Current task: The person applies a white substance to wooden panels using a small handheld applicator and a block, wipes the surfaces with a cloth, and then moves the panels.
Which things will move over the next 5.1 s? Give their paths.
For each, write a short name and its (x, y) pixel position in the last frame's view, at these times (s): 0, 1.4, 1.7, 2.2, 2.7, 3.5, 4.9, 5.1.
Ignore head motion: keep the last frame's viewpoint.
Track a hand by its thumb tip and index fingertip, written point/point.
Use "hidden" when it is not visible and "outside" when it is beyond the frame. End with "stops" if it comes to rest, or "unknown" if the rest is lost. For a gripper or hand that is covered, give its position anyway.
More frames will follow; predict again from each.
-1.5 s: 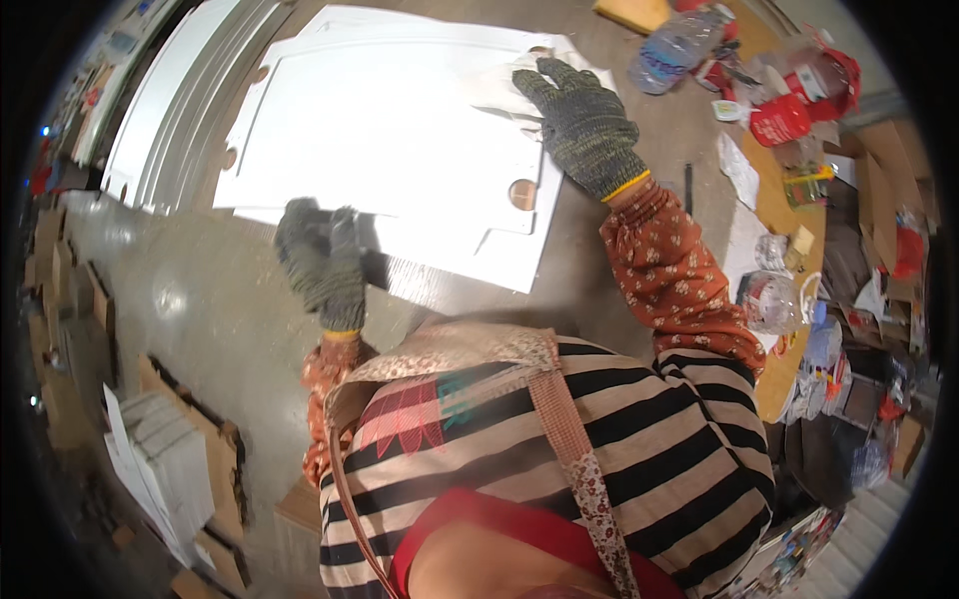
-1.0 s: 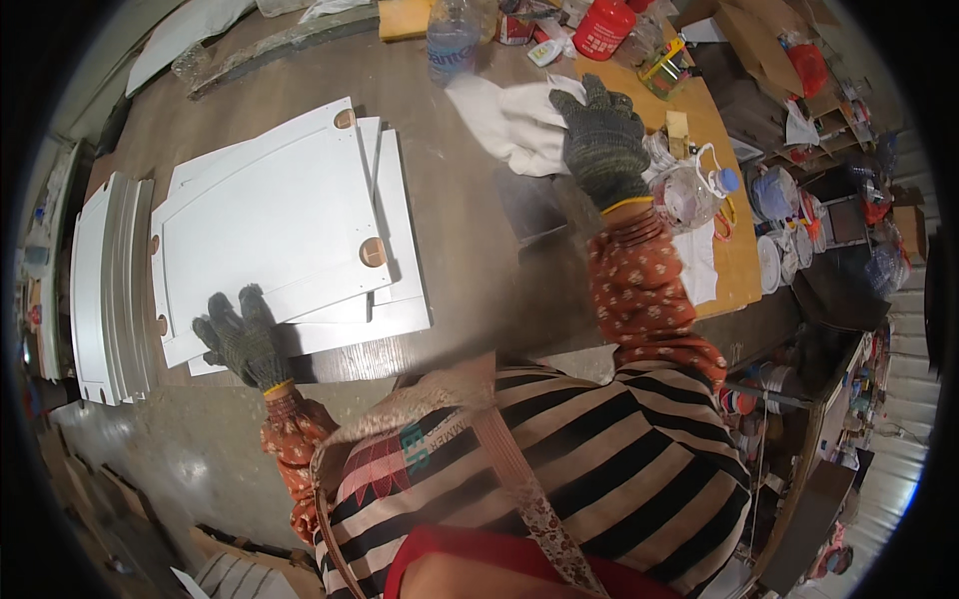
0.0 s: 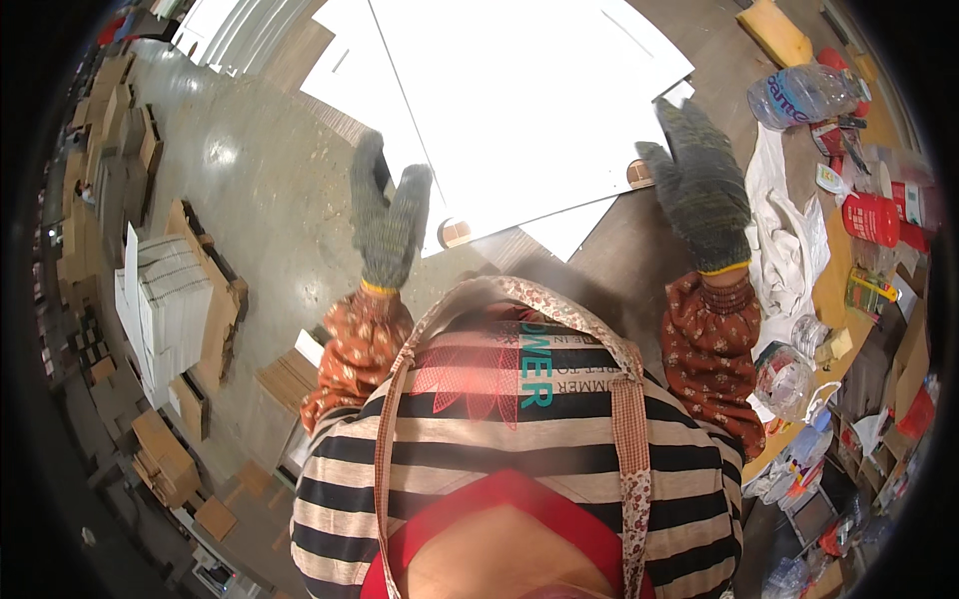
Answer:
white wooden door panel: (509, 97) (503, 93) (503, 93) (503, 93) (503, 93) (503, 93) (451, 70) (460, 67)
white wiping cloth: (782, 247) (247, 203) (382, 126) (447, 137) (460, 195) (396, 249) (500, 251) (502, 251)
gray sanding block: hidden hidden hidden hidden hidden (699, 283) (436, 114) (422, 158)
left hand: (415, 175)/(378, 142) (130, 211)/(109, 194) (406, 134)/(396, 131) (443, 154)/(435, 137) (443, 220)/(462, 178) (375, 205)/(388, 214) (472, 204)/(473, 188) (467, 212)/(465, 193)
right hand: (656, 143)/(669, 106) (473, 36)/outside (522, 52)/(532, 11) (511, 67)/(509, 33) (517, 72)/(509, 42) (706, 272)/(744, 246) (476, 135)/(441, 126) (462, 166)/(423, 152)

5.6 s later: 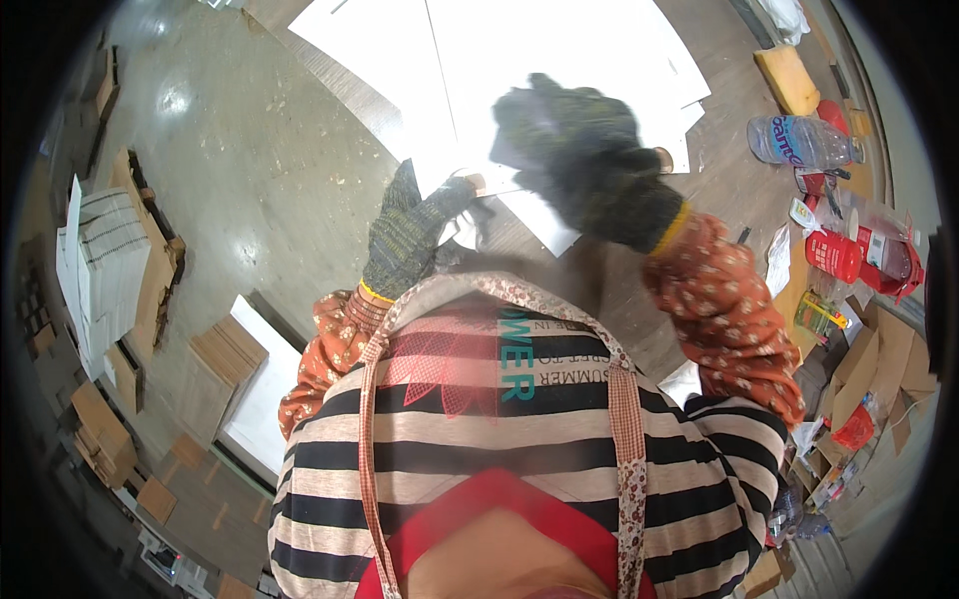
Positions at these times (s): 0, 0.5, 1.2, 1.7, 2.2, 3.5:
white wooden door panel: (532, 67) (530, 67) (559, 53) (520, 43) (472, 23) (432, 76)
white wiping cloth: (462, 228) (469, 227) (459, 223) (414, 216) (392, 216) hidden
gray sanding block: (517, 138) (572, 140) (564, 154) (694, 157) (593, 138) (503, 163)
left hand: (468, 189)/(478, 176) (469, 186)/(469, 168) (453, 178)/(448, 168) (389, 164)/(396, 156) (380, 185)/(384, 174) (283, 195)/(290, 176)
right hand: (518, 174)/(497, 109) (546, 166)/(541, 127) (536, 182)/(539, 134) (637, 157)/(651, 129) (527, 166)/(544, 134) (497, 170)/(483, 125)

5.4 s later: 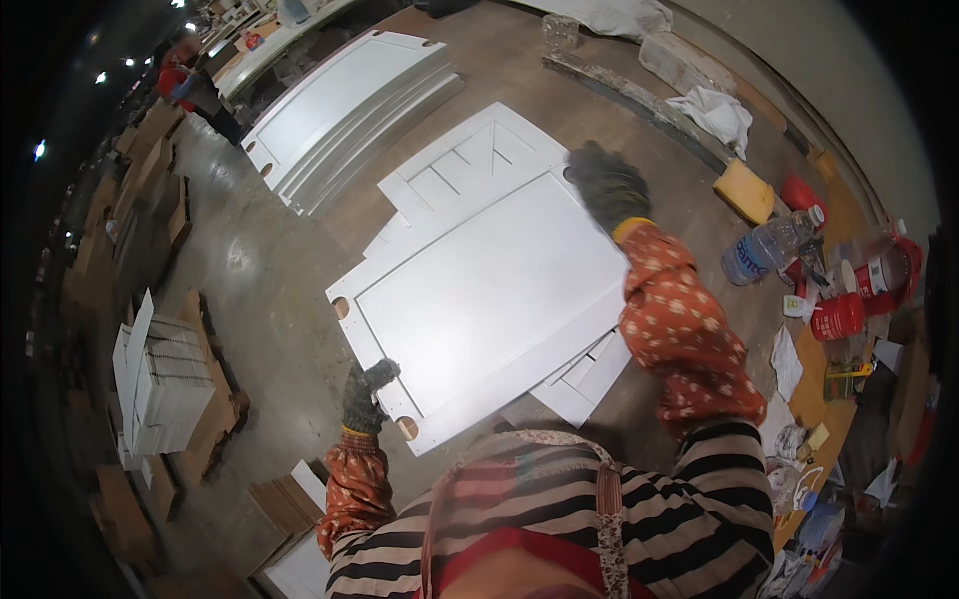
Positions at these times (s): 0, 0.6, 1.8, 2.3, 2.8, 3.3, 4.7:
white wooden door panel: (482, 292) (515, 295) (536, 304) (536, 304) (508, 303) (527, 286) (504, 271)
white wiping cloth: hidden hidden (302, 449) (590, 125) (578, 231) (559, 301) (687, 277)
left hand: (375, 368)/(382, 361) (326, 366)/(329, 334) (236, 487)/(162, 423) (306, 373)/(289, 336) (385, 376)/(423, 356) (403, 359)/(419, 340) (370, 363)/(386, 350)
right hand: (576, 173)/(579, 167) (799, 209)/(768, 179) (406, 407)/(383, 319) (620, 116)/(615, 104) (555, 245)/(544, 210) (559, 363)/(546, 313) (682, 300)/(675, 266)

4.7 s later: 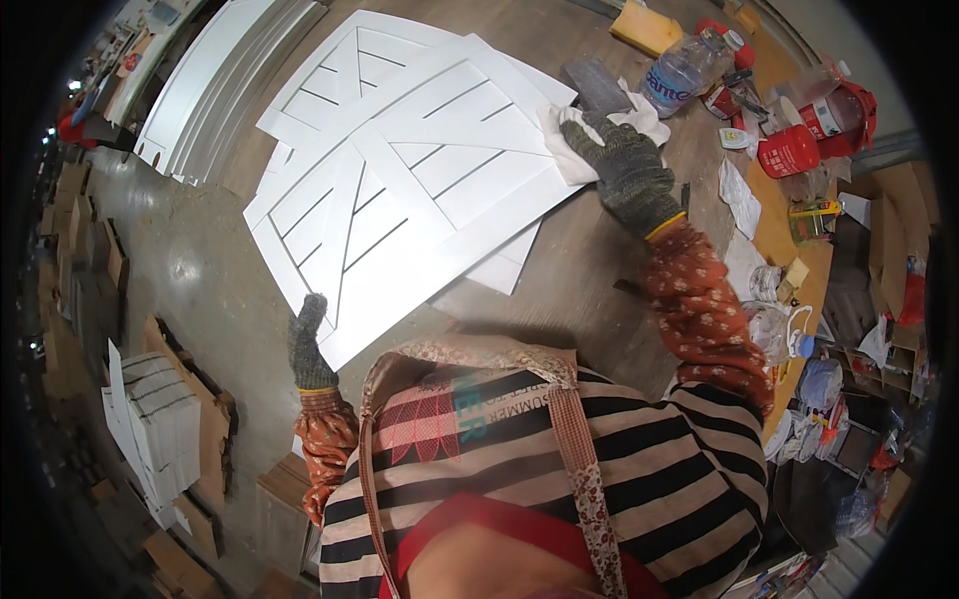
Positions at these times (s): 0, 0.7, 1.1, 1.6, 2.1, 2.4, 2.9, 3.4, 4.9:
white wooden door panel: (397, 180) (382, 183) (393, 188) (386, 194) (392, 187) (383, 183) (372, 164) (373, 157) (378, 178)
white wiping cloth: (599, 135) (648, 197) (686, 159) (727, 198) stops
gray sanding block: (595, 84) (595, 84) (595, 84) (597, 91) (609, 105) (600, 100) (482, 163) (517, 123) (509, 125)
left hand: (300, 319)/(313, 299) (287, 348)/(288, 334) (292, 338)/(295, 324) (311, 338)/(315, 317) (301, 304)/(305, 289) (302, 317)/(305, 304) (302, 317)/(308, 307) (309, 320)/(308, 315) (307, 321)/(309, 307)
right hand: (597, 159)/(578, 125) (650, 195)/(636, 159) (709, 157)/(703, 116) (604, 101)/(596, 74) (603, 122)/(600, 90) (586, 91)/(583, 68) (494, 194)/(472, 162) (529, 157)/(505, 128) (511, 130)/(509, 104)

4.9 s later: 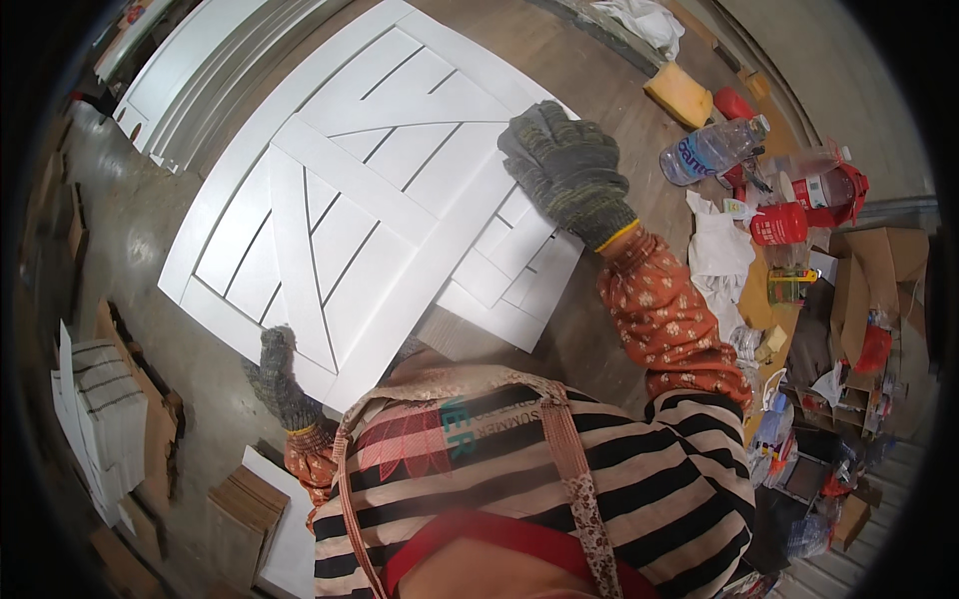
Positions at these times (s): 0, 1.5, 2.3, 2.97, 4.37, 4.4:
white wooden door panel: (360, 187) (378, 198) (398, 198) (420, 171) (382, 177) (377, 177)
gray sanding block: (517, 150) (594, 198) (594, 232) (493, 297) (572, 148) (569, 154)
left hand: (265, 342)/(268, 325) (247, 293)/(259, 280) (463, 281)/(461, 224) (415, 286)/(427, 255) (363, 266)/(363, 262) (353, 254)/(355, 261)
right hand: (522, 158)/(522, 128) (588, 213)/(595, 178) (588, 243)/(597, 219) (545, 243)/(547, 215) (568, 167)/(570, 133) (565, 177)/(567, 141)

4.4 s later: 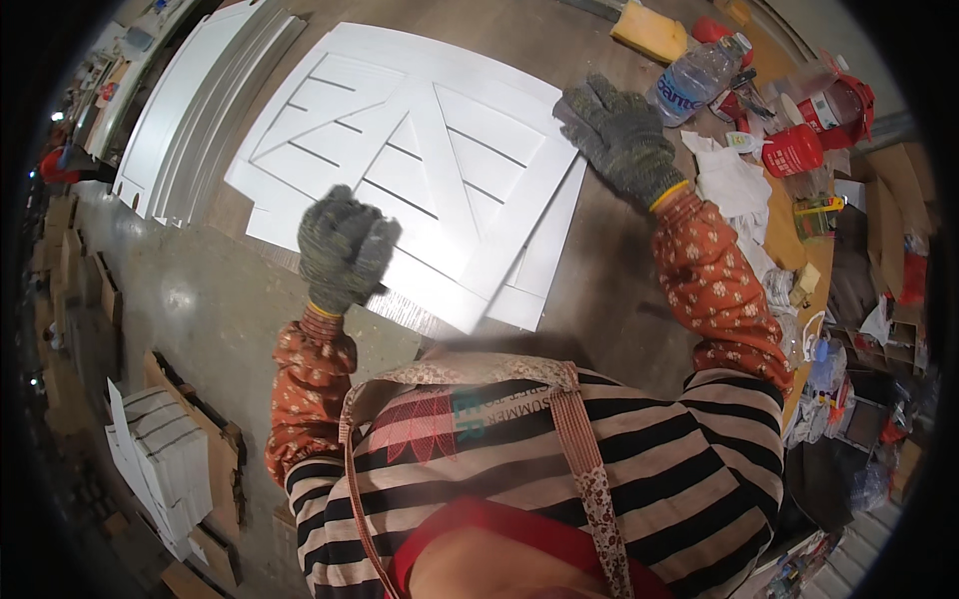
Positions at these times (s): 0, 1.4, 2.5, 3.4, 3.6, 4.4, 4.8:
white wooden door panel: (397, 154) (408, 164) (335, 190) (361, 196) (394, 188) (375, 180) (369, 192)
gray sanding block: (569, 111) (546, 178) (609, 153) (616, 168) (618, 170) (390, 127) (364, 125)
small flat metal applicator: hidden hidden (383, 147) (624, 281) (655, 303) hidden hidden
left hand: (383, 227)/(384, 227) (367, 220)/(333, 193) (384, 351)/(359, 338) (338, 367)/(331, 357) (348, 354)/(347, 348) (409, 342)/(406, 325) (422, 344)/(419, 331)
right hand: (571, 133)/(566, 102) (547, 190)/(544, 169) (391, 137)/(382, 124) (508, 66)/(519, 34) (613, 144)/(628, 102) (458, 137)/(420, 81) (443, 121)/(415, 80)

